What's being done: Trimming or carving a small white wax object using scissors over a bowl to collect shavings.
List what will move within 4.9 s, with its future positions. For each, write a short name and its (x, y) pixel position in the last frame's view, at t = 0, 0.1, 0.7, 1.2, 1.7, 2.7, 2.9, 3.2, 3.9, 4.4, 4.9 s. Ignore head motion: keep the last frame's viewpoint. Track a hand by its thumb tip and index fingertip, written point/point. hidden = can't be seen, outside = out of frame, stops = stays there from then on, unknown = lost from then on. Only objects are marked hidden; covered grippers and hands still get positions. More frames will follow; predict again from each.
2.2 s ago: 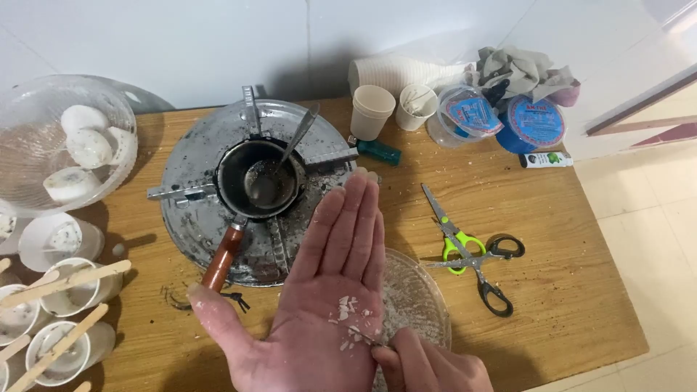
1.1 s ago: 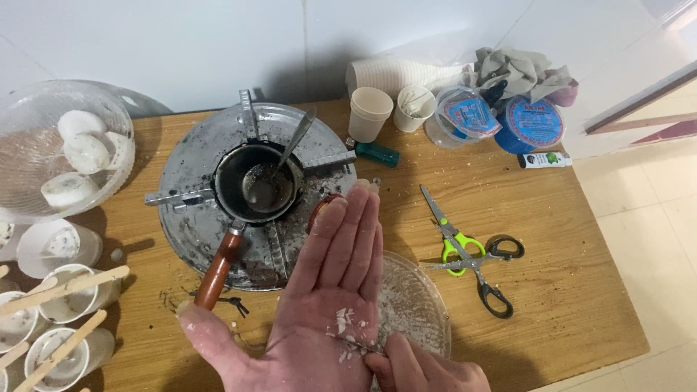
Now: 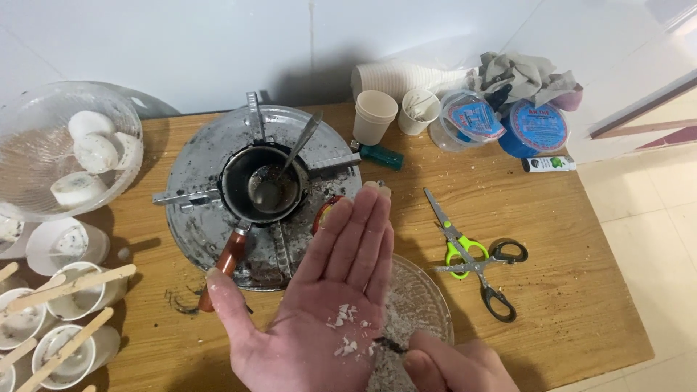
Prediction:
small metal knife blade: (392, 345) (387, 344) (400, 362) (382, 363) (381, 360) (389, 338) (390, 340) (387, 341) (398, 335) (391, 332) (421, 346)
small pile of white wax flakes: (347, 329) (349, 329) (370, 348) (370, 347) (374, 341) (380, 343) (381, 343) (381, 342) (375, 337) (371, 336) hidden
left hand: (210, 275)/(351, 205) (213, 276)/(354, 207) (281, 246)/(420, 232) (274, 250)/(412, 226) (268, 252)/(410, 224) (266, 260)/(409, 218) (265, 262)/(411, 218) (266, 260)/(415, 220) (265, 256)/(402, 215) (256, 262)/(400, 215) (307, 303)/(439, 256)
right hand: (407, 355)/(433, 385) (401, 357)/(423, 379) (398, 364)/(442, 365) (393, 361)/(439, 367) (389, 358)/(439, 369) (403, 342)/(436, 363) (400, 342)/(436, 364) (398, 344)/(430, 360) (407, 342)/(442, 364) (397, 336)/(428, 358) (433, 349)/(442, 359)

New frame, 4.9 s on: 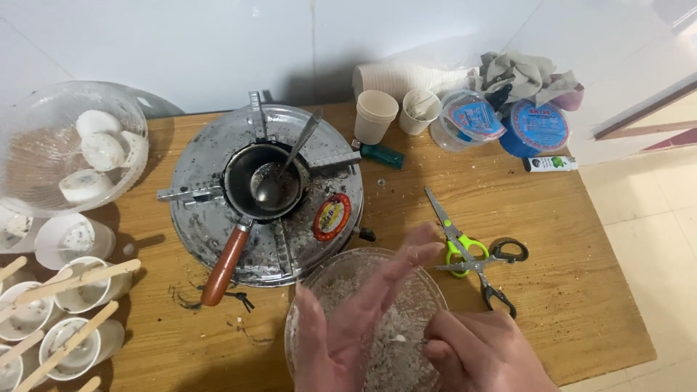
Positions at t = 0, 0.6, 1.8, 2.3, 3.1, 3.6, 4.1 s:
small metal knife blade: (419, 341) (410, 332) hidden (471, 311) (402, 312) (433, 343) (443, 341)
left hand: (304, 293)/(435, 249) (253, 331)/(390, 241) (264, 325)/(395, 258) (283, 323)/(399, 272) (411, 313)/(406, 310) (415, 314)/(408, 311) (391, 331)/(370, 342)
right hand: (430, 344)/(440, 354) (409, 354)/outside (409, 327)/(407, 370) (460, 324)/(443, 373) (404, 329)/(391, 315) (435, 357)/(425, 342) (454, 350)/(459, 355)

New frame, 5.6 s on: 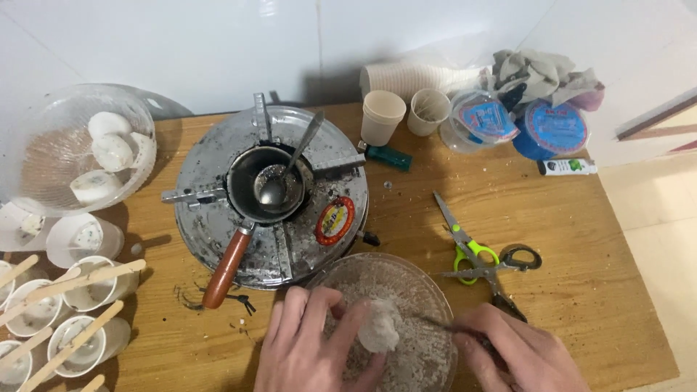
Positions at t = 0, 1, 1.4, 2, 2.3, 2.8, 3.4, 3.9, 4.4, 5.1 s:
small metal knife blade: (444, 326) (408, 329) (404, 345) (402, 338) (411, 340) (425, 325) (424, 322) (426, 326) (403, 335) (413, 356)
white wax block: (378, 326) (368, 330) (364, 329) (365, 325) (361, 323) (366, 322) (403, 341) (399, 359) (383, 344) (378, 348)
left hand: (380, 344)/(363, 313) (374, 352)/(351, 307) (364, 346)/(352, 311) (373, 347)/(354, 306) (374, 360)/(350, 298) (379, 359)/(358, 298) (387, 365)/(392, 320) (386, 364)/(385, 328) (369, 372)/(363, 330) (350, 389)/(370, 352)
right hand: (459, 336)/(452, 324) (448, 332)/(420, 321) (432, 343)/(416, 333) (433, 348)/(413, 329) (428, 336)/(420, 328) (434, 337)/(429, 319) (400, 357)/(401, 324) (419, 364)/(399, 316) (421, 338)/(410, 325) (430, 352)/(447, 356)

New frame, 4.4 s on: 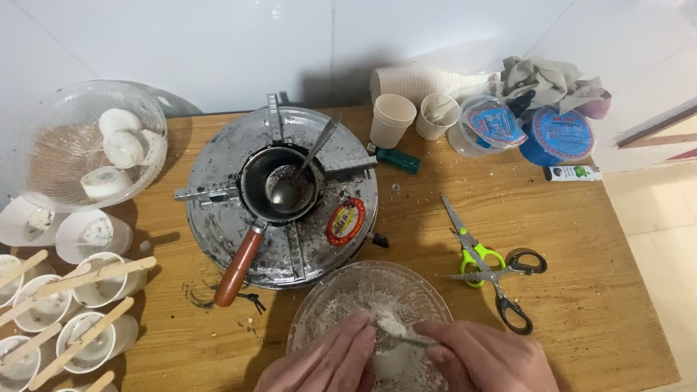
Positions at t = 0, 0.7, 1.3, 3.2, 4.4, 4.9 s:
small metal knife blade: (414, 340) (422, 361) (429, 323) (400, 344) (416, 324) (419, 340)
white wax block: (394, 348) (386, 352) (383, 347) (374, 363) (377, 361) (383, 355)
left hand: (381, 376)/(375, 334) outside/(379, 356) outside/(374, 344) (377, 350)/(350, 376) (378, 367)/(355, 347) (374, 384)/(381, 332)
right hand: (432, 343)/(420, 329) (440, 357)/(456, 361) (447, 329)/(454, 335) (410, 341)/(405, 305) (408, 329)/(402, 302) (407, 345)/(400, 326)

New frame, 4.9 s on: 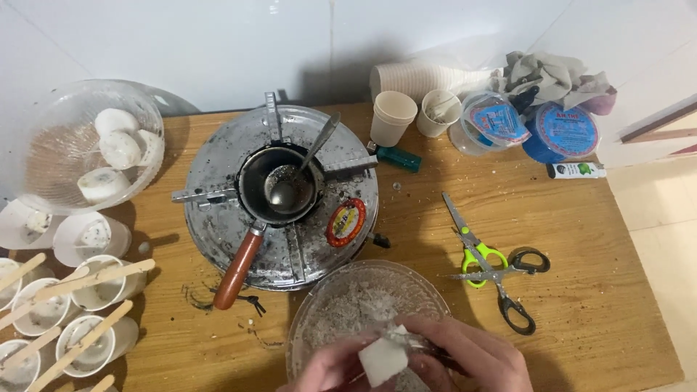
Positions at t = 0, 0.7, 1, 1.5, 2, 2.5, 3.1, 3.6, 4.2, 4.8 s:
small metal knife blade: (419, 344) (410, 367) (405, 378) (397, 363) (400, 367) (397, 364) (394, 348) (411, 383) (403, 370) (406, 371)
white wax block: (383, 358) (379, 357) (382, 364) (379, 363) (380, 361) (381, 362) (377, 361) (385, 373) (387, 368) (387, 367)
left hand: (374, 387)/(381, 335) (373, 378)/(377, 329) (371, 377)/(380, 332) (375, 385)/(378, 339) (373, 374)/(378, 339) (373, 371)/(381, 341) (386, 377)/(377, 344) (381, 390)/(388, 346) (389, 382)/(391, 353) (387, 385)/(388, 343)
right hand: (407, 349)/(400, 330) (438, 348)/(442, 362) (430, 355)/(439, 369) (419, 360)/(432, 361) (423, 363)/(433, 364) (422, 365)/(434, 363) (412, 353)/(428, 348) (439, 354)/(443, 381) (426, 367)/(446, 367) (428, 358)/(437, 363)

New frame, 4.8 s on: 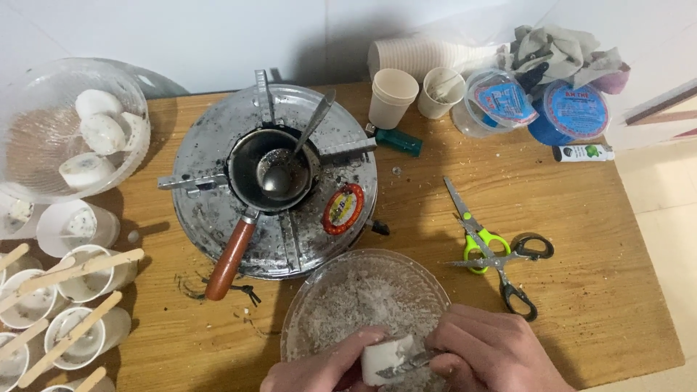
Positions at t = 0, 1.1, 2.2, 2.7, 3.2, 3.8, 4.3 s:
small metal knife blade: (408, 365) (410, 354) (408, 351) (417, 369) (405, 344) (410, 376) (407, 355)
left hand: (388, 378)/(389, 335) (397, 378)/(390, 341) (367, 371)/(384, 325) (389, 363)/(409, 340) (382, 342)/(391, 330) (373, 388)/(374, 338) (417, 311)/(413, 258)
right hand: (431, 352)/(440, 356) (418, 365)/(452, 363) (418, 358)/(451, 367) (429, 368)/(465, 385) (422, 358)/(446, 367) (421, 372)/outside (413, 349)/(442, 369)

